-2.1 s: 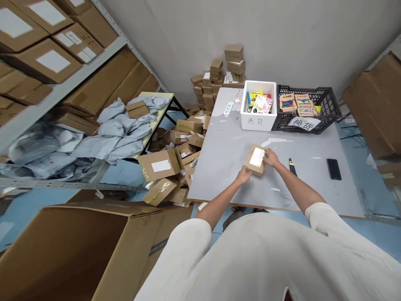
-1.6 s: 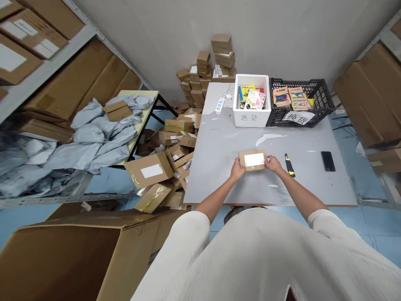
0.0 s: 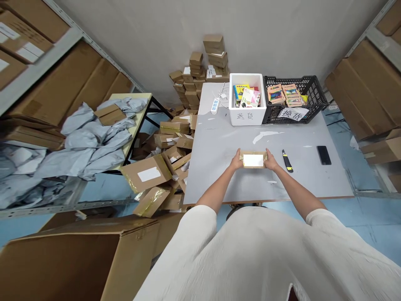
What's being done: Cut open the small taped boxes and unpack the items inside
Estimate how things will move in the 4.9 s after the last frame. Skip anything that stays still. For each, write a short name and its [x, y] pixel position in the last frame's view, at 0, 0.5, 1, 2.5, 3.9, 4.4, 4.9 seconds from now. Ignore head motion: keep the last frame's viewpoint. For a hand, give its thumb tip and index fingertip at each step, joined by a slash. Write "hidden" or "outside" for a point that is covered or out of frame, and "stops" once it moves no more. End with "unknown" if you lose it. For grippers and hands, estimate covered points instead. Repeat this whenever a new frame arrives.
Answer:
small taped cardboard box with white label: [253, 160] [252, 162] [253, 162] [233, 154] [249, 158] [253, 158] [253, 159]
left hand: [245, 161]/[241, 151] [241, 165]/[239, 162] unknown
right hand: [264, 161]/[265, 149] [264, 164]/[265, 164] [263, 158]/[266, 152] [242, 157]/[245, 154] [260, 163]/[260, 160] [282, 163]/[284, 160] [284, 165]/[287, 160]

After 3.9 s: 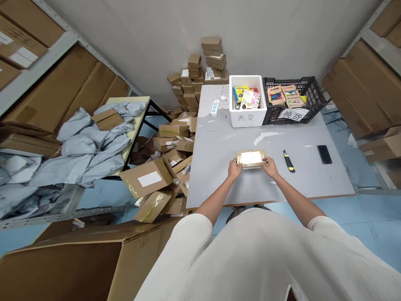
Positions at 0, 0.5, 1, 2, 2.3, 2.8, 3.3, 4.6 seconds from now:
black and yellow utility knife: [289, 162] [287, 158] [287, 159] [256, 156] [256, 157] [255, 157] [267, 155] [282, 158]
left hand: [241, 164]/[239, 159] [245, 165]/[245, 160] [247, 174]/[250, 164] [248, 175]/[251, 164] [247, 175]/[251, 165] [247, 175]/[251, 163] [250, 174]/[251, 162] [260, 166]/[262, 161]
right hand: [263, 164]/[262, 160] [284, 163]/[286, 160] [286, 165]/[288, 160] [258, 159]/[256, 157] [258, 159]/[256, 158] [257, 158]/[256, 158] [269, 157]/[268, 158] [284, 160]/[281, 160]

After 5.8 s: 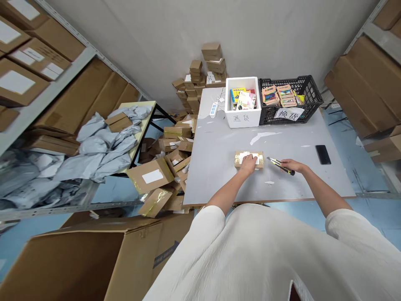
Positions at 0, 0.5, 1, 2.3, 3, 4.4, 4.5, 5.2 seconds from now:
small taped cardboard box with white label: [249, 160] [249, 161] [249, 160] [248, 162] [246, 158] [239, 164] stops
black and yellow utility knife: [281, 166] [274, 162] [272, 163] [254, 153] [256, 149] [262, 159] [260, 158] [273, 164]
left hand: [253, 166]/[256, 161] [254, 160]/[256, 153] [253, 158]/[256, 153] [245, 168]/[246, 164] [253, 170]/[249, 156] [242, 171]/[247, 164] [242, 171]/[247, 164] [245, 168]/[247, 160]
right hand: [277, 167]/[280, 168] [275, 163]/[272, 163] [273, 166]/[269, 161] [254, 157]/[254, 155] [255, 153]/[257, 152] [264, 160]/[262, 160] [263, 159]/[261, 160] [267, 164]/[271, 165]

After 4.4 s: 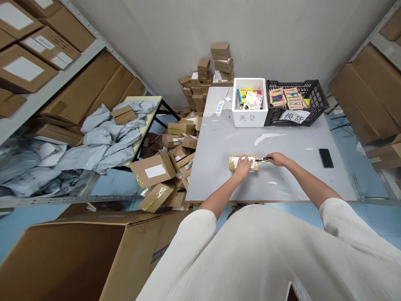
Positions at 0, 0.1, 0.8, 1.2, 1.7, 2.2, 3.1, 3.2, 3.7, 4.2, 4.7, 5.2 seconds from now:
small taped cardboard box with white label: [244, 163] [244, 163] [243, 162] [244, 163] [244, 162] [244, 162] [245, 163] [245, 163] [252, 164] [253, 164] [252, 161] [250, 159]
black and yellow utility knife: [266, 159] [264, 158] [277, 164] [269, 163] [267, 166] [267, 164] [259, 159] [259, 159] [269, 160] [270, 162] [272, 153] [256, 158]
left hand: [246, 169]/[251, 163] [246, 169]/[251, 163] [249, 167]/[252, 159] [248, 161]/[252, 154] [247, 162]/[252, 155] [247, 162]/[252, 155] [238, 171]/[235, 159] [238, 170]/[235, 159] [244, 166]/[239, 155] [246, 171]/[236, 157] [239, 162]/[239, 156] [240, 166]/[245, 163]
right hand: [268, 160]/[266, 160] [267, 159]/[265, 160] [271, 164]/[275, 166] [270, 163]/[268, 164] [268, 168]/[264, 164] [268, 166]/[265, 161] [259, 162]/[259, 161] [259, 162]/[259, 161] [267, 161]/[268, 161] [267, 162]/[269, 162] [270, 154]/[270, 155] [257, 160]/[254, 158]

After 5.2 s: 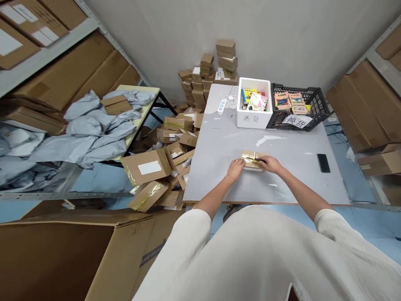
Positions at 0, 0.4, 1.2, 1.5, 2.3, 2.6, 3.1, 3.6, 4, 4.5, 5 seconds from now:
black and yellow utility knife: [259, 160] [255, 158] [264, 157] [268, 158] [284, 161] [281, 163] [275, 162] [276, 165] [273, 163] [282, 173] [281, 172]
left hand: [242, 167]/[248, 164] [241, 167]/[247, 164] [241, 168]/[247, 164] [240, 168]/[246, 164] [249, 168]/[250, 161] [258, 168]/[260, 162] [256, 169]/[259, 163] [256, 170]/[259, 163] [256, 170]/[259, 163] [256, 170]/[259, 164] [258, 170]/[262, 160]
right hand: [260, 161]/[257, 160] [253, 160]/[252, 159] [261, 160]/[262, 162] [267, 160]/[267, 162] [286, 163]/[283, 163] [283, 166]/[280, 166] [279, 164]/[276, 165] [277, 167]/[278, 170] [276, 165]/[274, 168] [278, 172]/[281, 176] [278, 171]/[280, 174]

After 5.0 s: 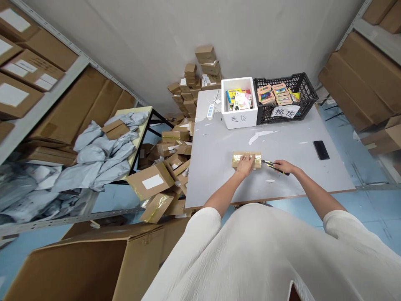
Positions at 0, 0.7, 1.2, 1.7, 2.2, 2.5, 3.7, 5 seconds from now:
black and yellow utility knife: [275, 166] [270, 163] [269, 162] [273, 156] [251, 152] [254, 155] [258, 157] [267, 160]
left hand: [252, 168]/[254, 157] [249, 159]/[253, 153] [249, 159]/[253, 151] [251, 160]/[252, 152] [242, 167]/[243, 161] [236, 164]/[237, 161] [246, 170]/[249, 163] [245, 161]/[246, 156]
right hand: [271, 166]/[274, 169] [271, 166]/[267, 162] [271, 165]/[268, 160] [274, 160]/[274, 155] [252, 156]/[251, 154] [253, 159]/[253, 156] [257, 158]/[259, 162] [267, 160]/[269, 162]

